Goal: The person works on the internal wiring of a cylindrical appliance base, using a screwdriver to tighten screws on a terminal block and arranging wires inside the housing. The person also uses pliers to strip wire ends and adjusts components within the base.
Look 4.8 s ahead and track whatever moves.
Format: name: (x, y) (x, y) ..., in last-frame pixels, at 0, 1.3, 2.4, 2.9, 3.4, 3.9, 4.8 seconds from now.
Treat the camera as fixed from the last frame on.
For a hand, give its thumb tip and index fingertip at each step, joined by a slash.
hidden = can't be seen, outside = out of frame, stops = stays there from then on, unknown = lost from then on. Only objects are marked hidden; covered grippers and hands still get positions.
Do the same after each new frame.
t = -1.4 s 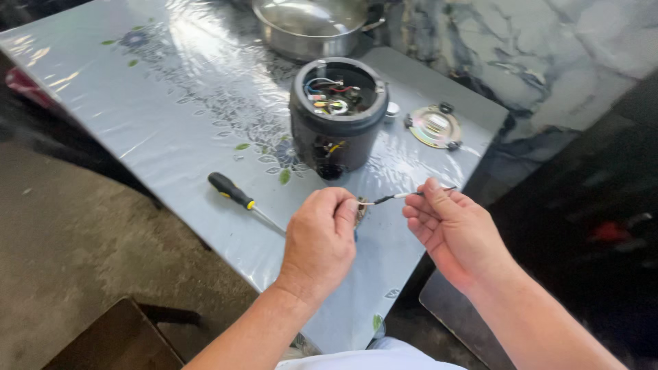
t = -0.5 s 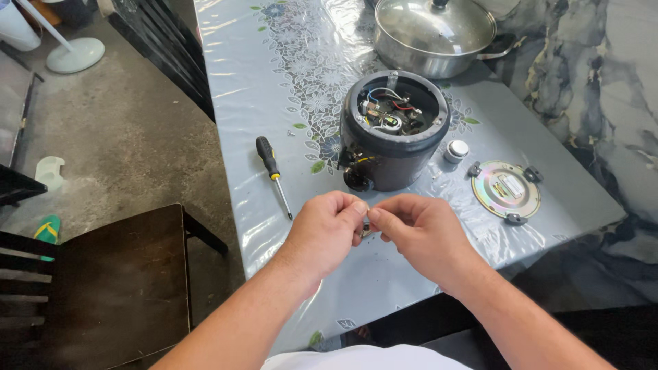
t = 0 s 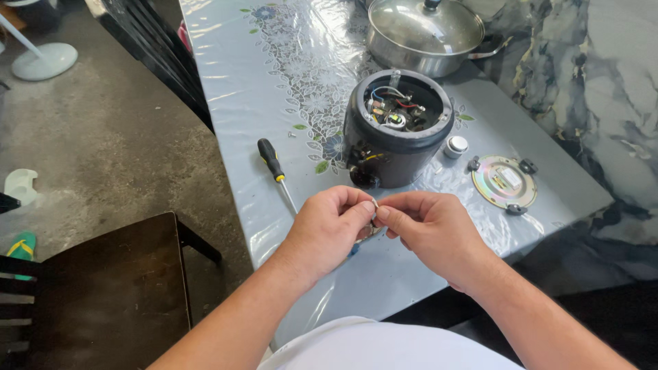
short black wire with white sleeve: (374, 214) hidden (432, 214) (402, 196) (380, 210) (384, 218) (367, 188)
left hand: (371, 202)/(377, 209) (369, 209)/(371, 212) (390, 181)/(390, 188) (370, 161)/(374, 157) (349, 172)/(349, 167) (353, 177)/(353, 175) (361, 187)/(360, 179)
right hand: (381, 214)/(373, 213) (408, 231)/(405, 229) (421, 188)/(413, 186) (388, 167)/(377, 162) (363, 177)/(354, 172) (363, 186)/(353, 180) (381, 189)/(371, 194)

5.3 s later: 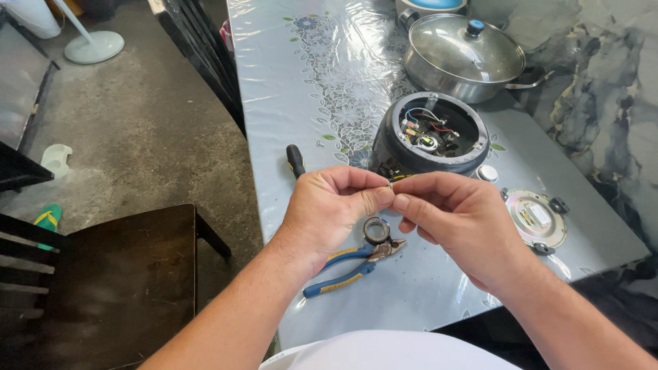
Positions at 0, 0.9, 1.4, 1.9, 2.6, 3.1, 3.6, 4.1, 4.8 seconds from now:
short black wire with white sleeve: (393, 188) (398, 200) (391, 189) (396, 188) (400, 185) (397, 186) (395, 186) (397, 185) (405, 216)
left hand: (387, 194)/(386, 185) (394, 203)/(395, 203) (375, 164)/(370, 158) (392, 165)/(387, 171) (390, 166)/(384, 172) (388, 168)/(383, 173) (386, 169)/(381, 174) (387, 169)/(381, 174) (384, 172)/(382, 180)
right hand: (403, 201)/(393, 190) (402, 209)/(397, 206) (395, 192)/(392, 192) (397, 190)/(395, 190) (402, 185)/(400, 185) stops

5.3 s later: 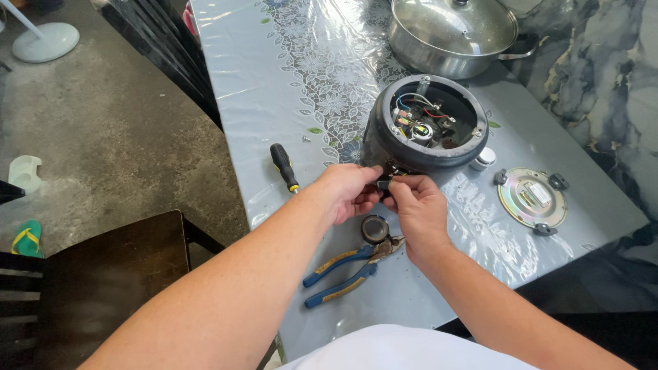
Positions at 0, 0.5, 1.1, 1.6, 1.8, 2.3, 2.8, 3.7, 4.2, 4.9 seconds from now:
short black wire with white sleeve: (391, 182) (387, 181) hidden hidden hidden hidden hidden hidden (393, 212) (389, 229)
black and yellow screwdriver: (293, 186) (289, 190) (342, 214) (357, 230) (360, 226) (358, 222) (357, 221) (364, 226) (366, 228) (364, 241)
left hand: (379, 169)/(378, 180) (285, 181)/(289, 182) (342, 219)/(338, 230) (352, 236)/(350, 252) (355, 232)/(350, 250) (353, 221)/(348, 243) (348, 220)/(351, 237) (362, 238)/(359, 251) (359, 230)/(364, 248) (354, 243)/(358, 258)
right hand: (394, 182)/(394, 181) (392, 183)/(392, 181) (388, 183)/(389, 179) (388, 182)/(388, 178) (387, 182)/(388, 178) (388, 183)/(388, 178) (388, 184)/(388, 179) (387, 185)/(386, 179) (400, 182)/(390, 185) (388, 187)/(372, 190)

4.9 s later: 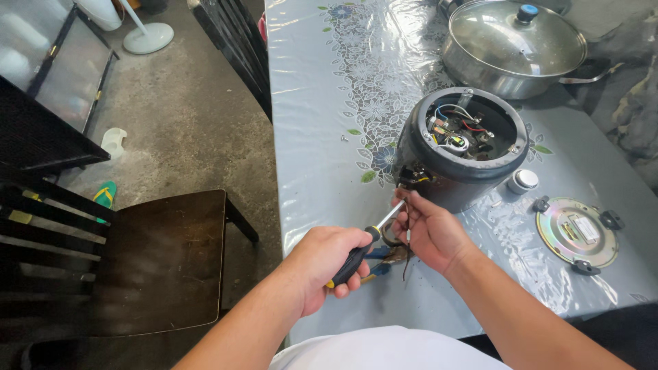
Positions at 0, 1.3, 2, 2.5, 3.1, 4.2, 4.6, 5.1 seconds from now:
short black wire with white sleeve: (408, 234) (423, 234) (426, 226) (425, 224) (436, 213) (459, 225) (465, 227) (471, 234)
black and yellow screwdriver: (373, 233) (377, 238) (377, 233) (374, 234) (383, 230) (380, 174) (390, 177) (397, 173)
left hand: (365, 235)/(367, 251) (368, 240)/(371, 259) (365, 239)/(376, 255) (360, 239)/(372, 255) (370, 236)/(381, 250) (411, 208)/(393, 199) (414, 215)/(401, 202) (418, 217)/(408, 205)
right hand: (414, 192)/(398, 193) (423, 202)/(412, 198) (419, 194)/(416, 189) (424, 199)/(416, 192) (421, 188)/(417, 188) (425, 204)/(423, 204) (428, 209)/(426, 210) (434, 213)/(430, 216)

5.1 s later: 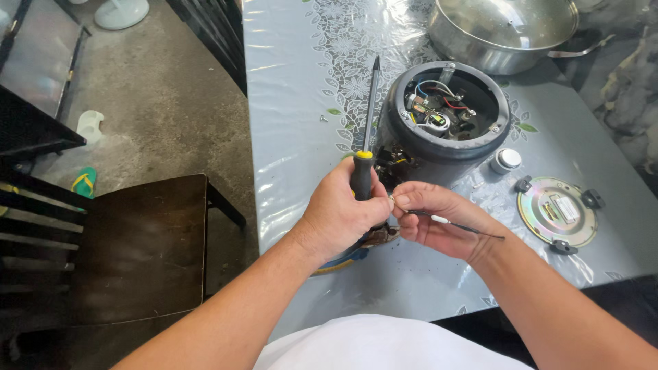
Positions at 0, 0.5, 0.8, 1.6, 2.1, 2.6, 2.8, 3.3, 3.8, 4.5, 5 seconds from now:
short black wire with white sleeve: (440, 219) (426, 228) (398, 194) (405, 177) (405, 175) (408, 172) (406, 174) (402, 178) stops
black and yellow screwdriver: (364, 156) (374, 152) (358, 143) (366, 133) (365, 134) stops
left hand: (385, 202)/(376, 190) (387, 198)/(377, 184) (379, 182)/(367, 173) (394, 157)/(388, 160) (394, 157)/(387, 160) (397, 156)/(390, 159) (396, 156)/(389, 159) stops
right hand: (404, 197)/(400, 201) (394, 208)/(389, 205) (400, 198)/(397, 197) (404, 180)/(406, 175) (404, 179)/(404, 174) (408, 176)/(408, 170) (405, 178)/(406, 171) stops

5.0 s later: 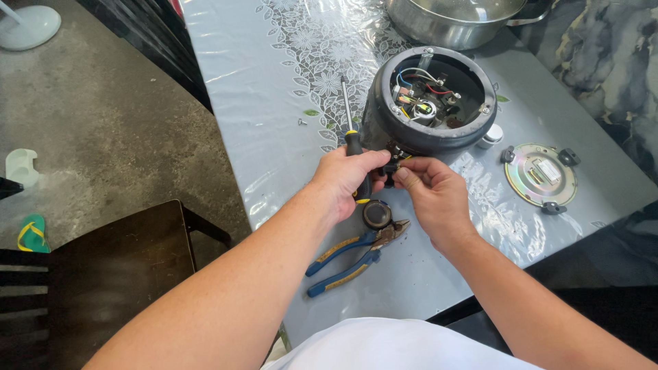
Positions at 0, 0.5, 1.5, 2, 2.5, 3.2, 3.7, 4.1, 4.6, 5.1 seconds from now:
short black wire with white sleeve: (398, 170) (396, 167) (392, 168) (396, 187) (392, 170) (393, 167) (390, 165) stops
black and yellow screwdriver: (352, 136) (350, 135) (345, 198) (356, 222) (358, 219) (362, 215) (368, 219) stops
left hand: (387, 154)/(379, 156) (385, 155)/(377, 157) (353, 205)/(352, 220) (360, 232)/(363, 241) (363, 227)/(366, 236) (366, 225)/(367, 232) (363, 221)/(374, 237) (370, 224)/(377, 243) (367, 225)/(375, 236) (376, 226)/(373, 250)

